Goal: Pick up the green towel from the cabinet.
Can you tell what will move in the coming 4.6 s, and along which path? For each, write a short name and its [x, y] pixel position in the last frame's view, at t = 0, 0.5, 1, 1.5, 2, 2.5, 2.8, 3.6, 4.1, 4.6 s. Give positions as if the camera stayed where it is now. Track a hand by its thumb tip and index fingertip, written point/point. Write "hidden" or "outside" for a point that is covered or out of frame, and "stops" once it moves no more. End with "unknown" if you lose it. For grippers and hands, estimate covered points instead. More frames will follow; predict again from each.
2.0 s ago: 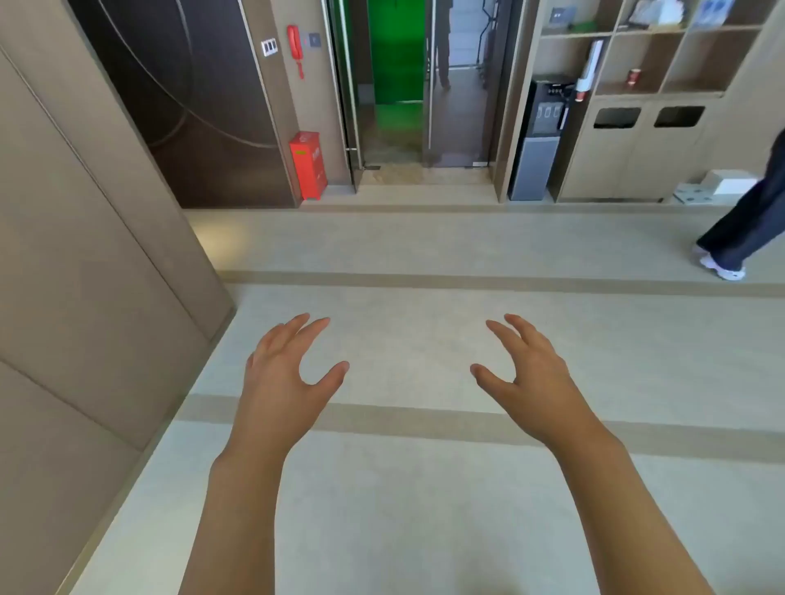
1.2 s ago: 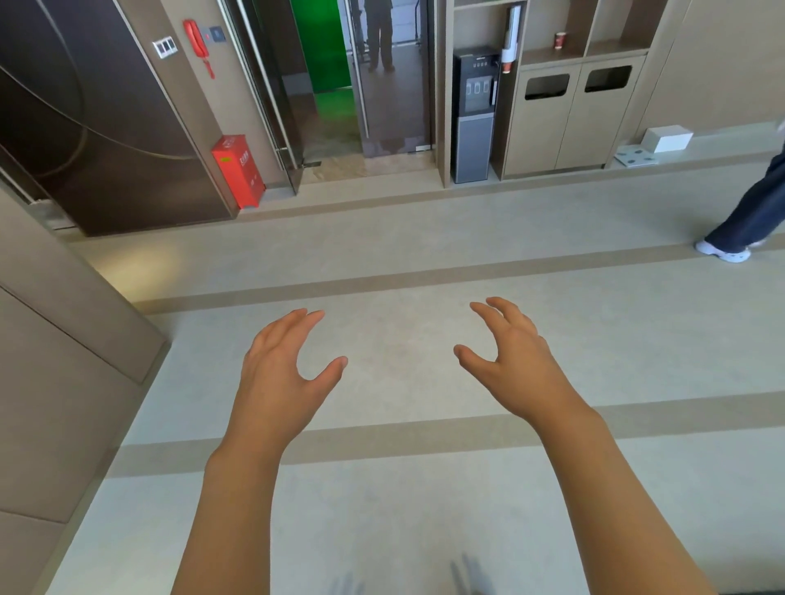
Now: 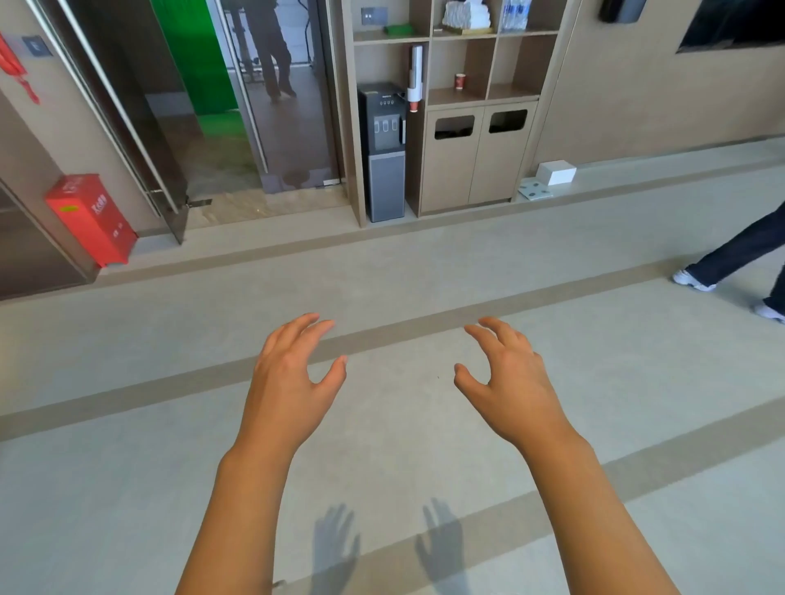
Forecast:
left hand: [340, 357]/[332, 323] [391, 257]/[384, 233] [447, 195]/[439, 177] [422, 156]/[417, 142] [381, 120]/[376, 106] [391, 103]/[386, 90] [415, 90]/[410, 78] [424, 81]/[420, 74] [404, 61]/[400, 54] [396, 58]/[393, 53]
right hand: [460, 363]/[470, 327] [481, 262]/[487, 237] [511, 198]/[513, 181] [475, 164]/[480, 151] [427, 125]/[434, 114] [432, 106]/[435, 94] [452, 93]/[453, 83] [454, 88]/[457, 80] [430, 67]/[434, 59] [421, 63]/[424, 56]

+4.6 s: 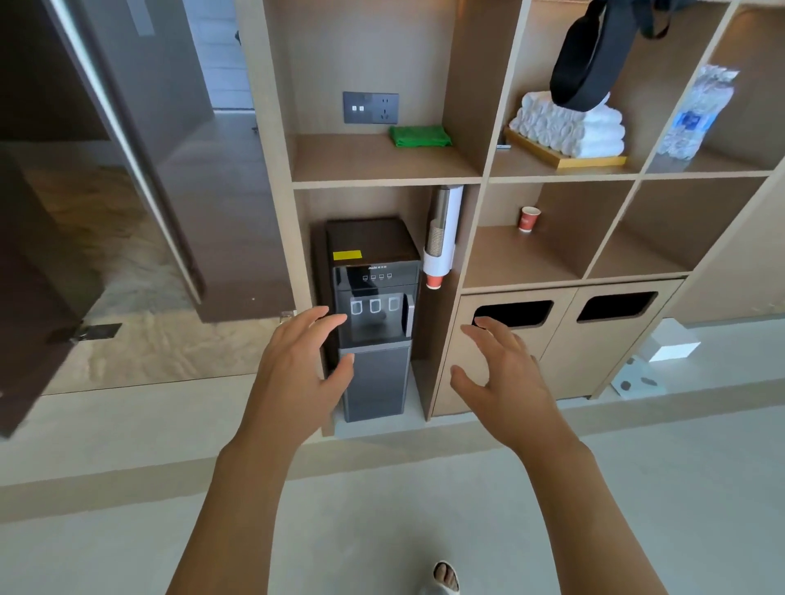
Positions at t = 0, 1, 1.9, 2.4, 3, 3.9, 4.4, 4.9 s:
green towel: [420, 136] [420, 136] [420, 136] [414, 133] [418, 143] [409, 168] [423, 180] [429, 189]
left hand: [348, 353]/[342, 318] [414, 226]/[407, 205] [396, 131]/[396, 113] [404, 127]/[403, 112] [408, 146]/[406, 137] [389, 163]/[385, 150] [380, 175]/[375, 173] [380, 175]/[375, 175]
right hand: [450, 362]/[463, 322] [460, 233]/[461, 213] [419, 142]/[420, 122] [410, 128]/[413, 117] [412, 140]/[416, 136] [400, 148]/[397, 135] [404, 167]/[401, 153] [409, 181]/[408, 169]

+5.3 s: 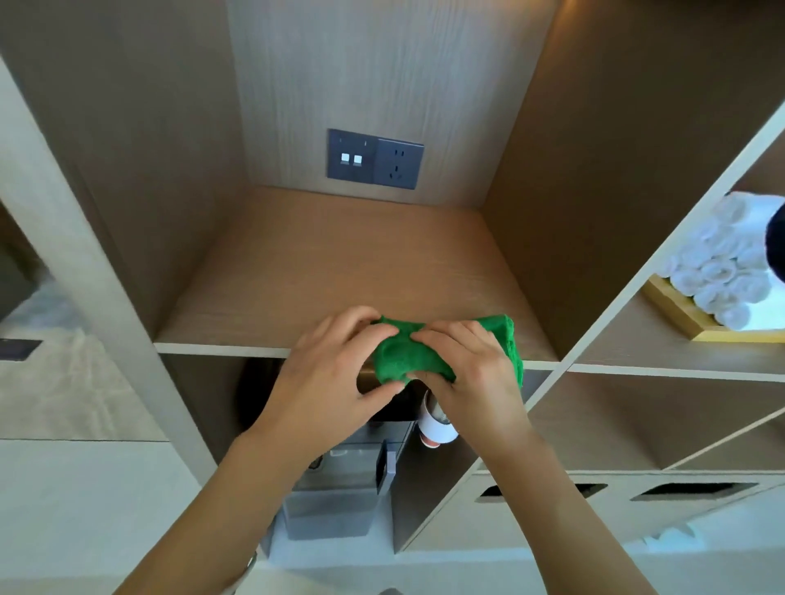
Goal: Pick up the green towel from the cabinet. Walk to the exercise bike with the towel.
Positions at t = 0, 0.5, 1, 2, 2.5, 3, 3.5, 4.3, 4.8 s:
green towel: [442, 348] [454, 377] outside hidden hidden hidden hidden hidden hidden
left hand: [400, 385]/[393, 333] [403, 406]/[400, 367] outside unknown
right hand: [415, 360]/[421, 332] [460, 385]/[447, 354] [309, 571]/[296, 518] unknown

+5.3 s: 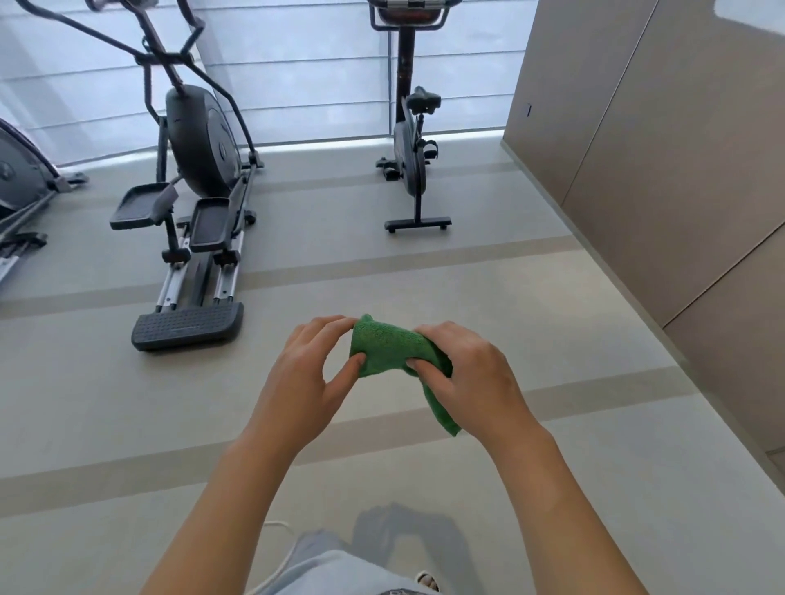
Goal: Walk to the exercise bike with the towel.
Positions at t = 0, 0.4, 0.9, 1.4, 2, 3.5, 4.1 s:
green towel: [404, 351] [398, 268] [327, 179] [322, 148] [385, 107] [377, 59] [405, 41]
left hand: [359, 356]/[358, 323] [361, 268]/[364, 246] [299, 175]/[303, 159] [300, 145]/[298, 124] [368, 103]/[369, 91] [361, 59]/[364, 51] [392, 39]/[394, 34]
right hand: [414, 360]/[413, 339] [405, 276]/[405, 260] [334, 186]/[335, 176] [330, 154]/[329, 145] [389, 109]/[388, 103] [380, 62]/[380, 56] [407, 43]/[407, 38]

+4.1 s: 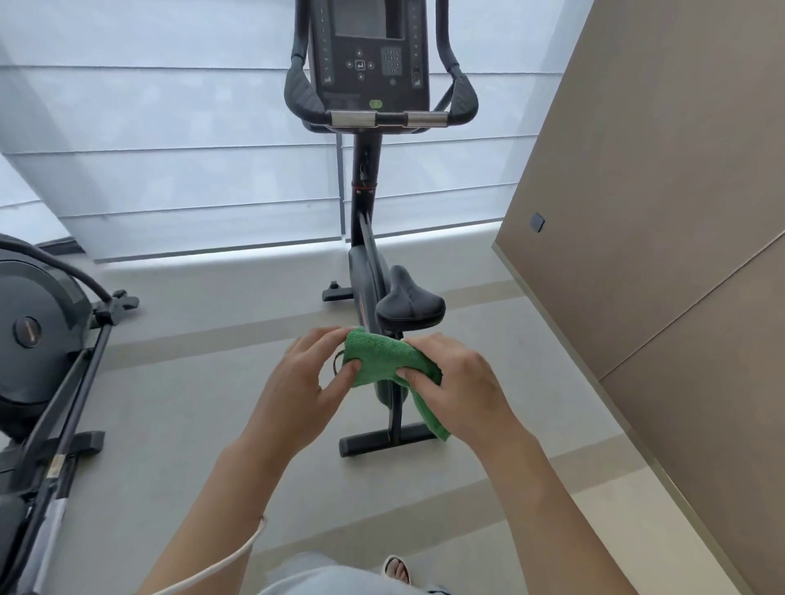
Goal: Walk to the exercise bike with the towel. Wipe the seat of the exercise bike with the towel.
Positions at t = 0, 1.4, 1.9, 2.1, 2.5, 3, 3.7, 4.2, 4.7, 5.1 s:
green towel: [395, 362] [394, 260] [403, 251] [408, 255] [404, 280] [405, 290] [399, 276] [389, 297] [394, 298] [394, 286]
left hand: [353, 362]/[357, 330] [382, 248]/[402, 241] [384, 235]/[398, 225] [382, 246]/[392, 236] [379, 272]/[384, 264] [369, 290]/[376, 282] [369, 308]/[380, 300] [349, 308]/[353, 310] [358, 298]/[363, 300] [353, 304]/[360, 305]
right hand: [404, 370]/[402, 347] [393, 274]/[401, 242] [416, 262]/[409, 252] [425, 260]/[416, 251] [423, 274]/[420, 265] [394, 300]/[393, 294] [392, 283]/[390, 275] [371, 308]/[371, 308] [383, 313]/[377, 306] [376, 293]/[378, 294]

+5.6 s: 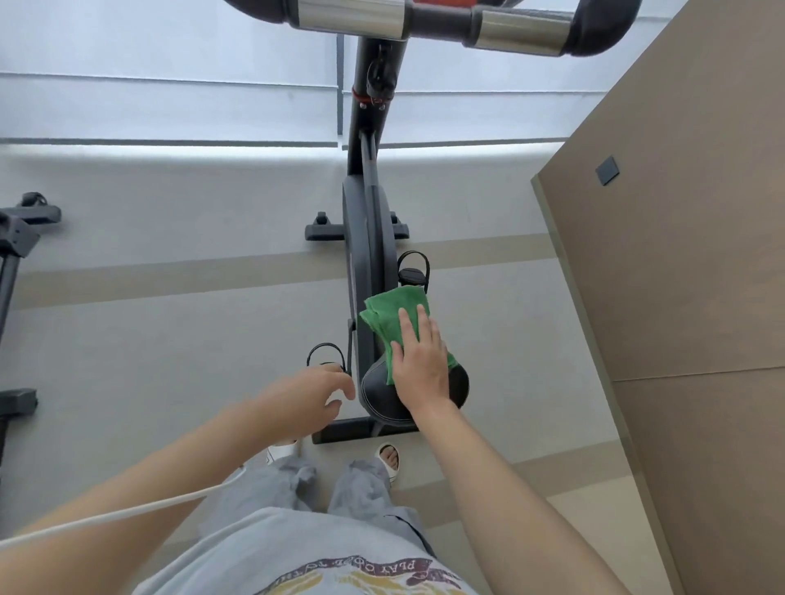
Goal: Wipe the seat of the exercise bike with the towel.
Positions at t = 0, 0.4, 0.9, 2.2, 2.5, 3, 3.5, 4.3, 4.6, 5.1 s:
green towel: [404, 329] [411, 335] [404, 317] [404, 325] [401, 327] [422, 365] [439, 370] [440, 373] [441, 357] [446, 390]
left hand: [336, 398]/[351, 397] [350, 381]/[352, 379] [371, 392]/[359, 385] [372, 389]/[364, 377] [372, 391]/[364, 378] [364, 397]/[364, 382] [384, 414]/[398, 378] [380, 415]/[402, 374] [373, 418]/[402, 374] [369, 425]/[401, 376]
right hand: [396, 344]/[405, 312] [379, 340]/[424, 301] [386, 307]/[398, 301] [379, 314]/[393, 293] [382, 306]/[386, 299] [398, 363]/[417, 328] [440, 340]/[443, 351] [434, 350]/[440, 356] [434, 332]/[435, 353] [454, 377]/[462, 376]

